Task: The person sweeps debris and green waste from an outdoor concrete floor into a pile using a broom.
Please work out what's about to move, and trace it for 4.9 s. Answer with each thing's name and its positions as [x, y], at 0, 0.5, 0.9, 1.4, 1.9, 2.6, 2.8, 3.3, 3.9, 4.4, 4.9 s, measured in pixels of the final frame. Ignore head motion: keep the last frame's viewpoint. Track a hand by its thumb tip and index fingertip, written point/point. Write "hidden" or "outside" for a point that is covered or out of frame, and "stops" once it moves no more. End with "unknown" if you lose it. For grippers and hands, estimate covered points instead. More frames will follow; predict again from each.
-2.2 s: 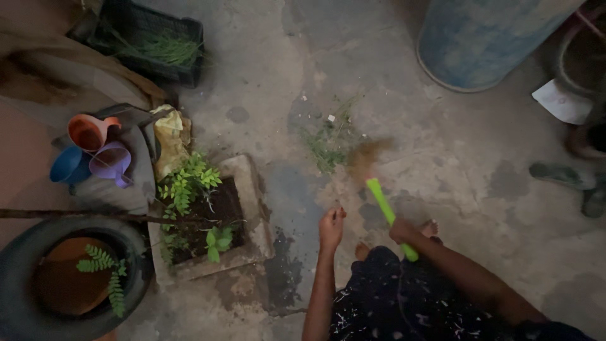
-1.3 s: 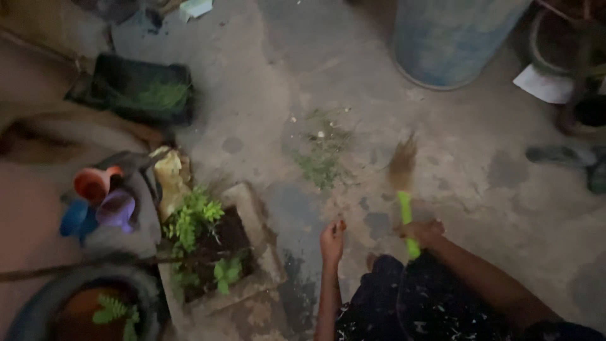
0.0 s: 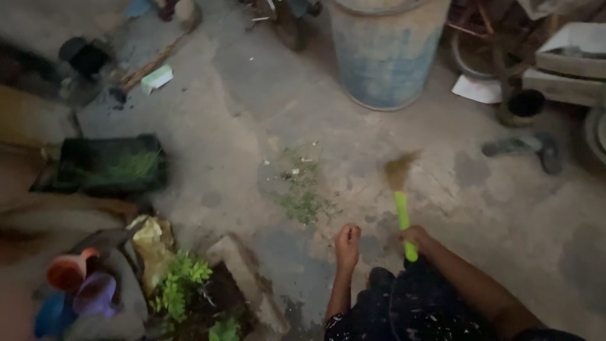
grass broom with green handle: [401, 202] [367, 184] [419, 162] [350, 156] [377, 113] [349, 124] [353, 96] [356, 91] [334, 62] [324, 79] [318, 44]
left hand: [356, 225]/[359, 230] [347, 230]/[348, 231] [338, 223]/[341, 225] [335, 198]/[339, 202] [352, 155]/[356, 164] [364, 134]/[367, 139] [370, 105]/[372, 109] [350, 94]/[352, 96] [301, 98]/[303, 98] [283, 103]/[287, 103] [289, 86]/[298, 87]
right hand: [394, 234]/[400, 236] [418, 226]/[419, 217] [412, 188]/[419, 193] [384, 185]/[385, 178] [415, 150]/[423, 145] [403, 140]/[403, 139] [414, 116]/[413, 111] [384, 116]/[388, 118] [372, 85]/[375, 82] [345, 101]/[348, 101] [350, 65]/[353, 62]

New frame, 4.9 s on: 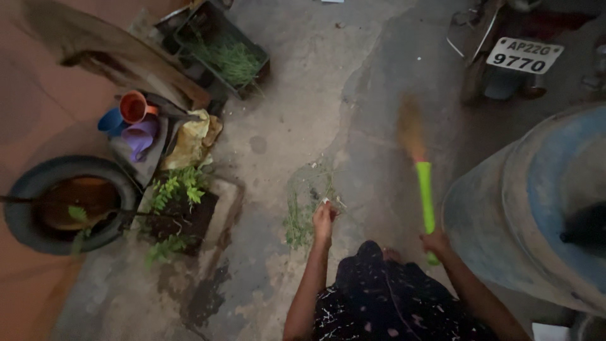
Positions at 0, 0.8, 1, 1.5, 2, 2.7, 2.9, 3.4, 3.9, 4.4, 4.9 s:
grass broom with green handle: [423, 174] [382, 187] [366, 179] [448, 167] [420, 166] [418, 129] [464, 143] [399, 127] [381, 111] [436, 121] [366, 120]
left hand: [327, 201]/[334, 209] [324, 229]/[331, 235] [343, 215]/[348, 218] [351, 198]/[357, 201] [334, 200]/[341, 205] [363, 148]/[368, 152] [360, 146]/[365, 152] [357, 143]/[361, 150] [355, 131]/[359, 138] [340, 128]/[346, 135] [338, 127]/[344, 134]
right hand: [417, 233]/[428, 230] [385, 236]/[393, 235] [391, 228]/[399, 227] [431, 206]/[433, 209] [409, 206]/[415, 208] [415, 175]/[416, 181] [440, 164]/[436, 168] [397, 171]/[406, 173] [389, 158]/[395, 160] [413, 123]/[415, 124] [378, 158]/[385, 158]

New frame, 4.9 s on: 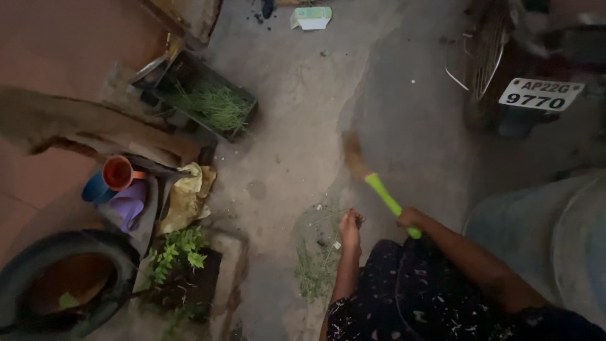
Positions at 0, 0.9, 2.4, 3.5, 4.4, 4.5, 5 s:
grass broom with green handle: [375, 182] [438, 119] [413, 78] [428, 38] [348, 58] [363, 35] [431, 32]
left hand: [350, 208]/[357, 215] [386, 137]/[390, 147] [374, 100]/[378, 102] [333, 77]/[337, 81] [334, 65]/[337, 70] [328, 70]/[331, 72] [326, 62]/[332, 67]
right hand: [395, 225]/[402, 222] [423, 162]/[427, 165] [417, 123]/[425, 120] [414, 69]/[421, 74] [407, 69]/[409, 70] [409, 64]/[415, 67] [415, 50]/[421, 57]

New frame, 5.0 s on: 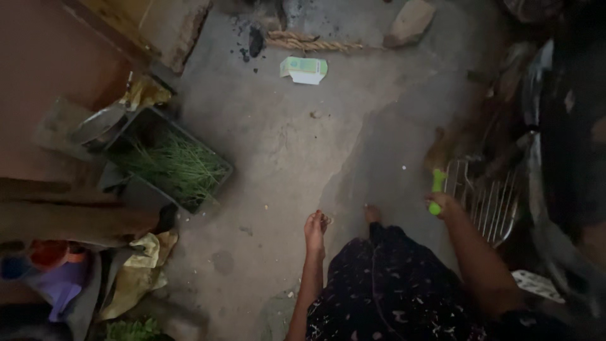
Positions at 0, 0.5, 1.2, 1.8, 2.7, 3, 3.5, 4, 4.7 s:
grass broom with green handle: [438, 176] [366, 155] [371, 129] [423, 125] [396, 106] [406, 95] [322, 150] [344, 116] [309, 23]
flattened green and white carton: [304, 69] [304, 69] [304, 69] [304, 69] [304, 69] [304, 69] [304, 69] [304, 69] [244, 25]
left hand: [318, 212]/[324, 217] [324, 195]/[328, 198] [334, 176]/[338, 179] [343, 162]/[347, 168] [354, 150]/[358, 154] [340, 165]/[343, 168] [327, 169]/[326, 169] [337, 149]/[335, 148] [302, 103]/[301, 103]
right hand: [419, 193]/[422, 197] [371, 201]/[382, 202] [409, 184]/[410, 180] [404, 167]/[407, 164] [404, 154]/[412, 153] [396, 136]/[407, 140] [372, 174]/[374, 167] [395, 150]/[394, 143] [345, 69]/[352, 64]

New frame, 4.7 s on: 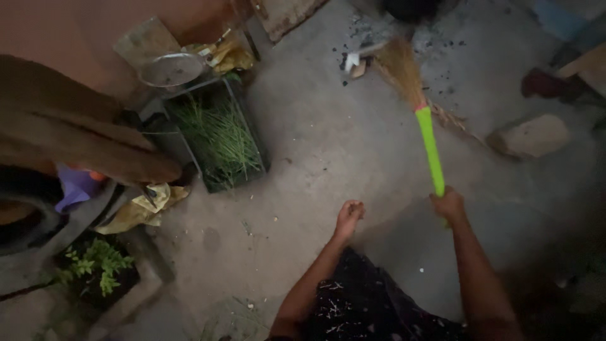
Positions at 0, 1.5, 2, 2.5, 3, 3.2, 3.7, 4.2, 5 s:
grass broom with green handle: [425, 121] [412, 140] [361, 172] [374, 130] [362, 135] [366, 138] [354, 139] [354, 167] [391, 159]
flattened green and white carton: [361, 59] [357, 42] stops
left hand: [363, 201]/[363, 199] [347, 162]/[348, 161] [348, 161]/[349, 161] [338, 168]/[338, 169] [325, 188]/[325, 185] [326, 185]/[327, 184] [329, 203]/[331, 201] [348, 205]/[345, 203] [393, 248]/[390, 243]
right hand: [429, 193]/[439, 190] [413, 187]/[422, 188] [405, 196]/[406, 189] [416, 171]/[421, 166] [381, 171]/[390, 172] [382, 170]/[388, 167] [371, 170]/[376, 172] [401, 177]/[404, 169] [413, 179]/[416, 179]

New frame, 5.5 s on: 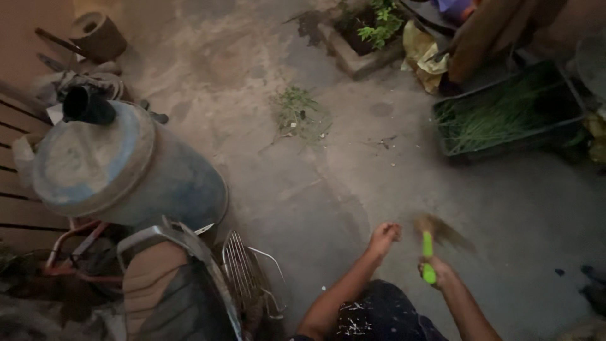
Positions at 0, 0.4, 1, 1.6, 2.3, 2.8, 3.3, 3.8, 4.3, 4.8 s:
grass broom with green handle: [428, 243] [452, 221] [465, 263] [458, 214] [462, 244] [464, 228] [492, 315] [442, 232] [428, 255] [421, 200]
left hand: [400, 223]/[403, 224] [409, 230]/[412, 232] [396, 227]/[401, 227] [397, 225]/[400, 225] [385, 223]/[388, 224] [419, 236]/[421, 238] [444, 256]/[446, 258] [423, 242]/[426, 244] [412, 233]/[415, 236] [408, 225]/[411, 227]
right hand: [422, 252]/[422, 256] [444, 269]/[445, 276] [447, 276]/[449, 282] [452, 261]/[453, 266] [444, 258]/[444, 262] [455, 278]/[456, 283] outside [438, 302]/[449, 299] [414, 285]/[413, 291] [426, 259]/[427, 263]

